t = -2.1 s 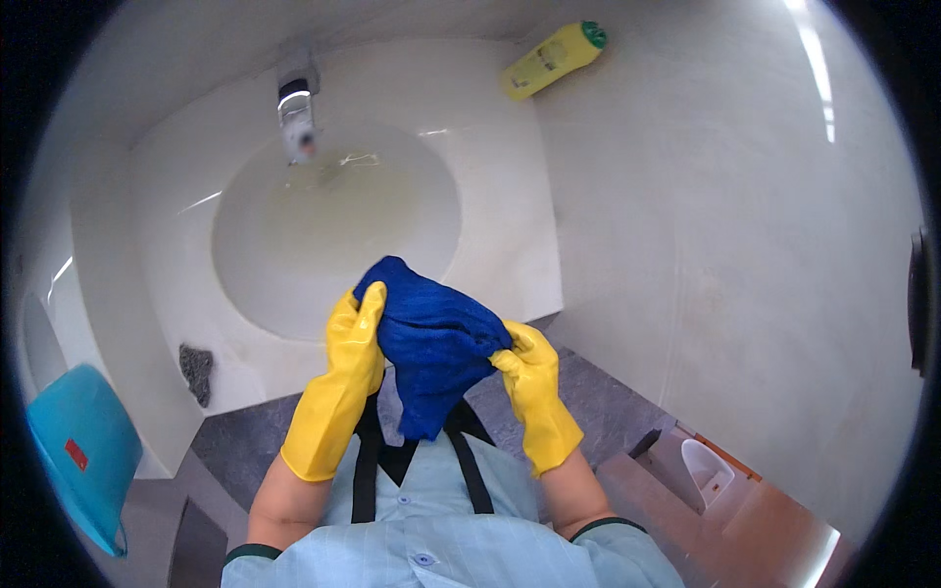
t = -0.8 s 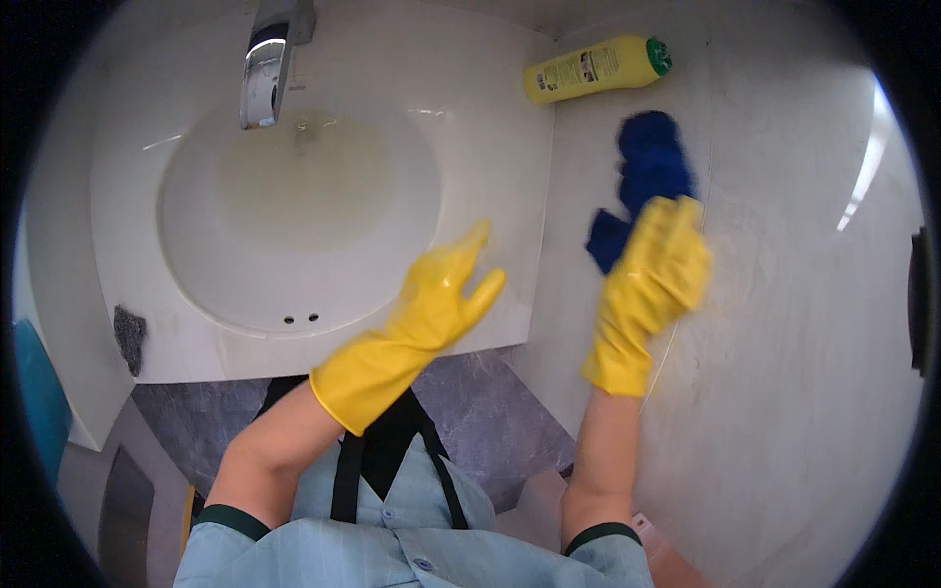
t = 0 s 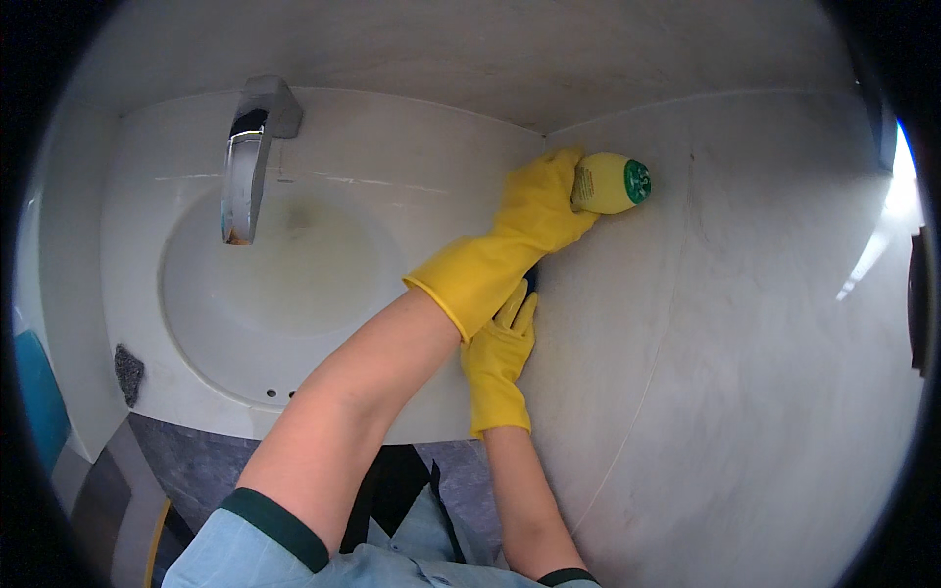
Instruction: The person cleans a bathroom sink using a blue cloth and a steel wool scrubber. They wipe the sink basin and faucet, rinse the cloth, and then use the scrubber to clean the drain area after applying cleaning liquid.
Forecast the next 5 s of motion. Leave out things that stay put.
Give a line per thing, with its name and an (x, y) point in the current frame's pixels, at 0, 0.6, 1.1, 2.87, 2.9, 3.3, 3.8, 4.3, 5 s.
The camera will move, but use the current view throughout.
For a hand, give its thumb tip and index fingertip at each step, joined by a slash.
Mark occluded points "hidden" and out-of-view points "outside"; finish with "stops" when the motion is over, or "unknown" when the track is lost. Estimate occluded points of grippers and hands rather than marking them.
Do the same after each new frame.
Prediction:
blue cloth: (531, 278) (522, 317) (514, 349) (386, 49) (407, 58) (448, 114) (373, 90) (272, 116) (119, 165)
yellow cleaner bottle with green cap: (603, 184) (544, 136) (476, 178) hidden hidden (624, 304) (539, 283) stops
left hand: (597, 212)/(580, 145) (549, 186)/(507, 114) (491, 232)/(449, 154) (546, 299)/(542, 251) (547, 297)/(545, 252) (541, 296)/(538, 266) (461, 331)/(451, 273) (338, 399)/(332, 357) (153, 364)/(126, 348)
right hand: (469, 316)/(486, 283) (554, 134)/(563, 129) (539, 380)/(532, 355) (431, 73)/(455, 63) (438, 75)/(461, 66) (445, 113)/(460, 101) (391, 52)/(425, 34) (244, 112)/(286, 73) (111, 194)/(105, 174)

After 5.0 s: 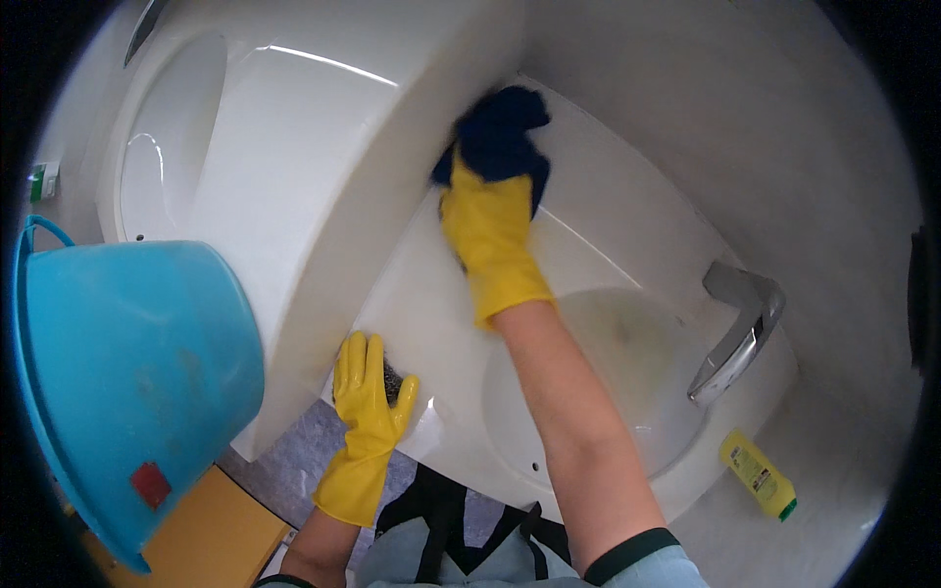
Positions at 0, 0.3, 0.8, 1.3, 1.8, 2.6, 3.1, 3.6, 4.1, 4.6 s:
blue cloth: (497, 141) (408, 299) (418, 143) (474, 86) (497, 105) (422, 250) (405, 277) (407, 364) (575, 479) (519, 460)
steel wool scrubber: (388, 382) (386, 405) (373, 408) (360, 411) (348, 413) (373, 393) (325, 413) (383, 376) (409, 367) (412, 377)
left hand: (409, 381)/(375, 342) (405, 400)/(376, 364) (406, 394)/(385, 366) (408, 396)/(382, 368) (412, 391)/(387, 362) (390, 378)/(372, 354) (314, 380)/(301, 349) (391, 349)/(389, 326) (428, 349)/(423, 318) (424, 365)/(417, 323)
right hand: (462, 163)/(466, 130) (385, 335)/(379, 321) (321, 226)/(380, 135) (436, 94)/(486, 62) (449, 111)/(500, 83) (369, 277)/(394, 222) (330, 320)/(366, 280) (377, 422)/(374, 405) (515, 504)/(540, 491) (493, 495)/(497, 485)

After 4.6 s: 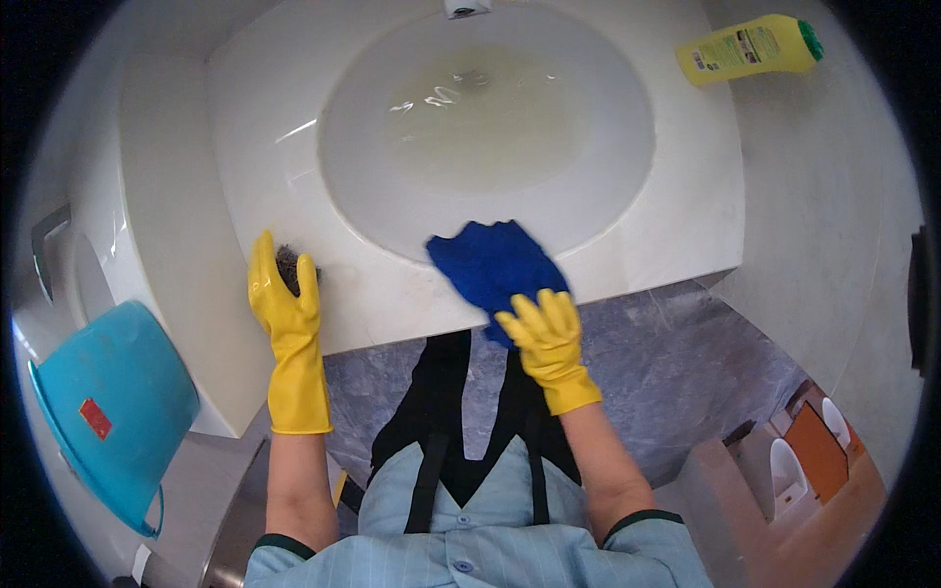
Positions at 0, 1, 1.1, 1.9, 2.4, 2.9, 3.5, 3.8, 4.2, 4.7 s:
blue cloth: (500, 273) (634, 347) (634, 308) (682, 269) (617, 261) (502, 278) (560, 267) (333, 321) (419, 326) (583, 332)
left hand: (301, 257)/(266, 233) (616, 316)/(643, 290) (633, 294)/(657, 265) (638, 279)/(662, 245) (641, 289)/(672, 261) (646, 283)/(671, 255) (593, 297)/(627, 282) (555, 311)/(595, 297) (555, 313)/(595, 296) (562, 295)/(588, 264)
right hand: (514, 331)/(498, 315) (657, 384)/(645, 338) (616, 327)/(609, 297) (683, 272)/(667, 264) (620, 259)/(607, 259) (484, 280)/(470, 265) (515, 276)/(504, 258) (319, 319)/(328, 309) (418, 284)/(434, 263) (602, 361)/(598, 322)

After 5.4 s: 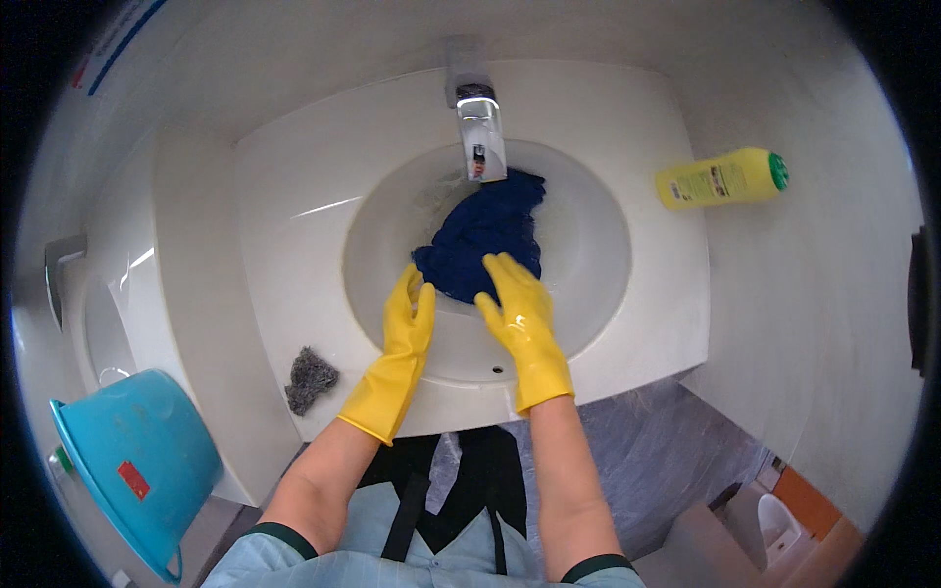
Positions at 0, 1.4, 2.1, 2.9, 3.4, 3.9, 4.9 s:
blue cloth: (482, 238) (455, 272) (455, 258) (547, 236) (431, 278) (425, 238) (457, 241)
left hand: (430, 288)/(416, 269) (473, 266)/(472, 250) (449, 282)/(413, 260) (449, 301)/(426, 281) (423, 281)/(406, 273) (440, 264)/(402, 244) (457, 271)/(418, 247)
right hand: (482, 296)/(491, 256) (433, 315)/(425, 290) (473, 298)/(449, 259) (587, 248)/(569, 230) (449, 324)/(429, 301) (445, 255)/(425, 240) (499, 207)/(496, 198)

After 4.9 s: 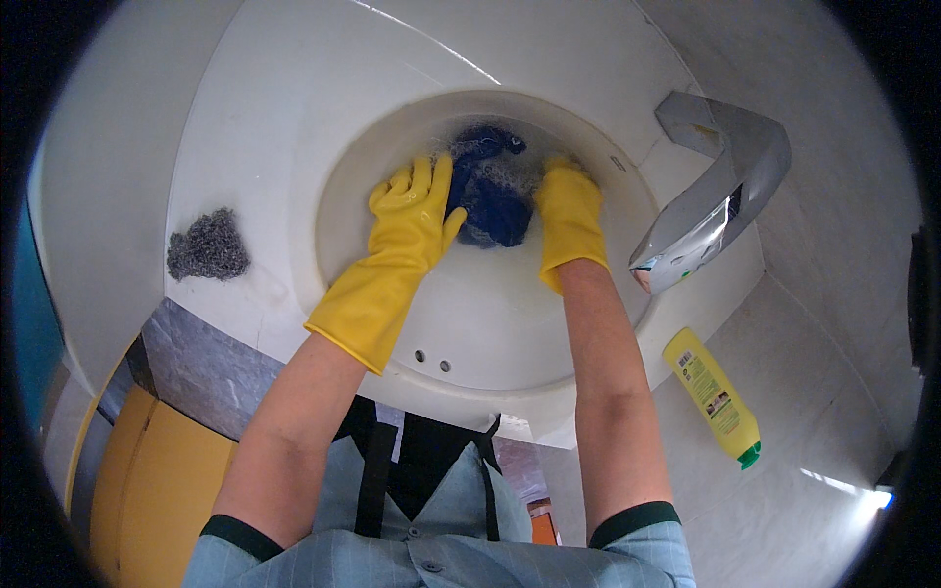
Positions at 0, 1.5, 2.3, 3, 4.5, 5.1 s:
blue cloth: (488, 188) (503, 289) (494, 336) (535, 347) (500, 368) (512, 387)
left hand: (458, 214)/(445, 156) (448, 264)/(441, 285) (505, 308)/(529, 305) (506, 360)/(567, 347) (505, 318)/(533, 331) (534, 429)/(564, 414)
right hand: (545, 183)/(549, 170) (509, 316)/(533, 307) (530, 366)/(529, 329) (629, 329)/(569, 242) (463, 463)/(457, 456) (536, 312)/(518, 329)

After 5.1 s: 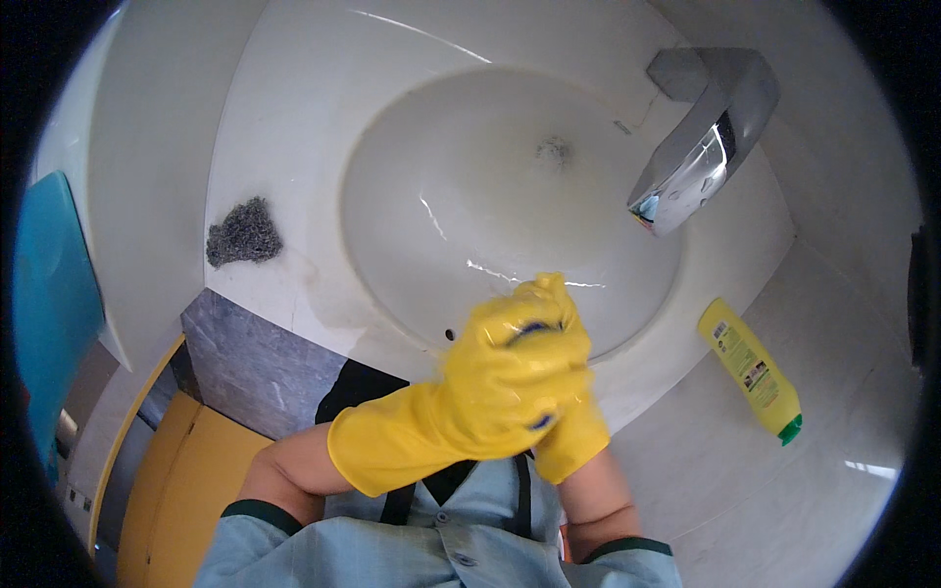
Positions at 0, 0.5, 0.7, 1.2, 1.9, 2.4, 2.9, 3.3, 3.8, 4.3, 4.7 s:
blue cloth: (534, 353) (521, 362) (524, 352) (494, 333) (414, 230) stops
left hand: (554, 394)/(582, 374) (553, 456)/(559, 437) (555, 432)/(561, 414) (522, 420)/(522, 413) (408, 287)/(426, 270) (412, 273)/(427, 260) stops
right hand: (558, 281)/(541, 298) (465, 306)/(463, 321) (464, 295)/(467, 310) (459, 281)/(463, 284) (564, 315)/(567, 312) (560, 317)/(560, 311) stops

